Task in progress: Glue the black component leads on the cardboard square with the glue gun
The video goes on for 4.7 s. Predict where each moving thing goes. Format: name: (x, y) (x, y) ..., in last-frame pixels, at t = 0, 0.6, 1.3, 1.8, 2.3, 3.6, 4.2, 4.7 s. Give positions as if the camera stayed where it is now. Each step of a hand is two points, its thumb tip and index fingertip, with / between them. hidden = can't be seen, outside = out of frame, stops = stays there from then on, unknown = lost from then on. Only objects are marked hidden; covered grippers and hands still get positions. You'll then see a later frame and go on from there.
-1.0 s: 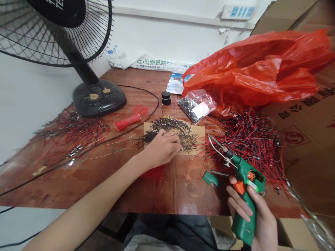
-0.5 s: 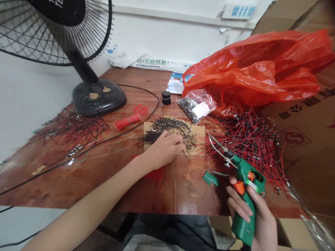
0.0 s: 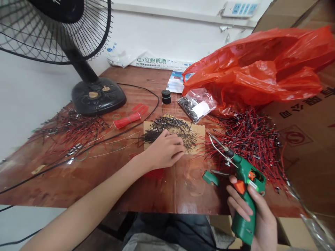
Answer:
left hand: (184, 152)/(182, 154) (184, 151)/(186, 150) (183, 151)/(185, 151) (169, 156)/(169, 156) (161, 161)/(161, 165) (179, 151)/(177, 152) (182, 147)/(178, 144) (180, 149)/(177, 150)

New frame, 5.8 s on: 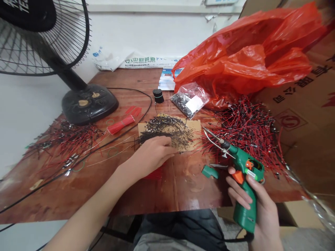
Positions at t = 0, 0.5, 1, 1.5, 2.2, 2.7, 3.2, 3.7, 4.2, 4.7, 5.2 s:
left hand: (175, 154)/(174, 156) (173, 154)/(170, 157) (174, 152)/(171, 154) (173, 144)/(170, 144) (178, 146)/(177, 145) (179, 145)/(179, 146) (180, 147)/(178, 148) (180, 149)/(179, 147) (180, 149)/(177, 151) (181, 153)/(176, 154) (179, 156)/(176, 153)

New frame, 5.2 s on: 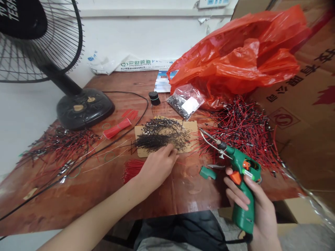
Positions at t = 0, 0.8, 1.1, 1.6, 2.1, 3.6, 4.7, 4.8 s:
green soldering gun with orange trigger: (243, 173) (244, 173) (244, 173) (244, 173) (244, 172) (232, 171) (230, 176) (230, 176)
left hand: (176, 158)/(174, 156) (180, 163)/(173, 159) (171, 161)/(171, 161) (172, 158)/(169, 159) (169, 153)/(175, 146) (173, 150)/(175, 149) stops
right hand: (243, 175)/(234, 169) (243, 175)/(234, 170) (243, 175)/(232, 170) (243, 175)/(232, 170) (243, 175)/(232, 170) (228, 173)/(219, 170) (223, 176)/(215, 181) (223, 177)/(217, 183)

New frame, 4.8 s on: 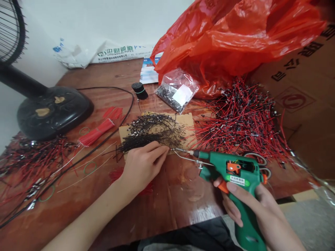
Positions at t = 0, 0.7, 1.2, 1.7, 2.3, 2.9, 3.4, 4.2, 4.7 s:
green soldering gun with orange trigger: (236, 179) (234, 179) (234, 179) (235, 179) (234, 178) (234, 178) (238, 178) (273, 180) (268, 183)
left hand: (167, 152)/(168, 152) (166, 153)/(168, 152) (167, 153)/(168, 152) (166, 153)/(168, 152) (166, 153)/(168, 153) (166, 153)/(168, 152) (166, 153)/(168, 153) (202, 130)/(204, 124) (176, 126)/(170, 127)
right hand: (229, 181)/(221, 188) (228, 182)/(219, 188) (227, 181)/(225, 192) (229, 181)/(220, 187) (229, 182)/(226, 191) (228, 181)/(222, 186) (232, 182)/(220, 177) (271, 185)/(260, 172) (266, 184)/(252, 175)

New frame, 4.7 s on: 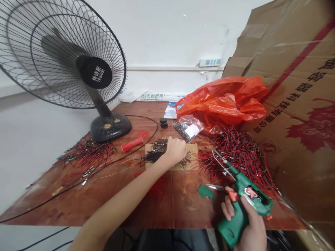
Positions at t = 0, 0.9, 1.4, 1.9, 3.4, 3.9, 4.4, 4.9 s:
left hand: (187, 149)/(182, 150) (192, 145)/(185, 141) (194, 143)/(189, 139) (190, 140)/(188, 138) (178, 164)/(179, 165) (179, 165)/(178, 168) (178, 163)/(178, 167) (156, 181)/(157, 178)

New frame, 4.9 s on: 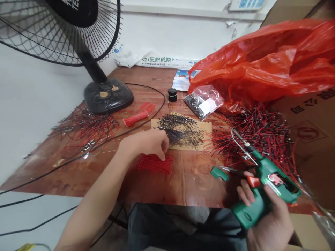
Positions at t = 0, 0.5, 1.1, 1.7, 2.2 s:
left hand: (164, 159)/(164, 156) (163, 155)/(164, 156) (175, 142)/(173, 144) (188, 149)/(186, 150) (188, 146)/(185, 147)

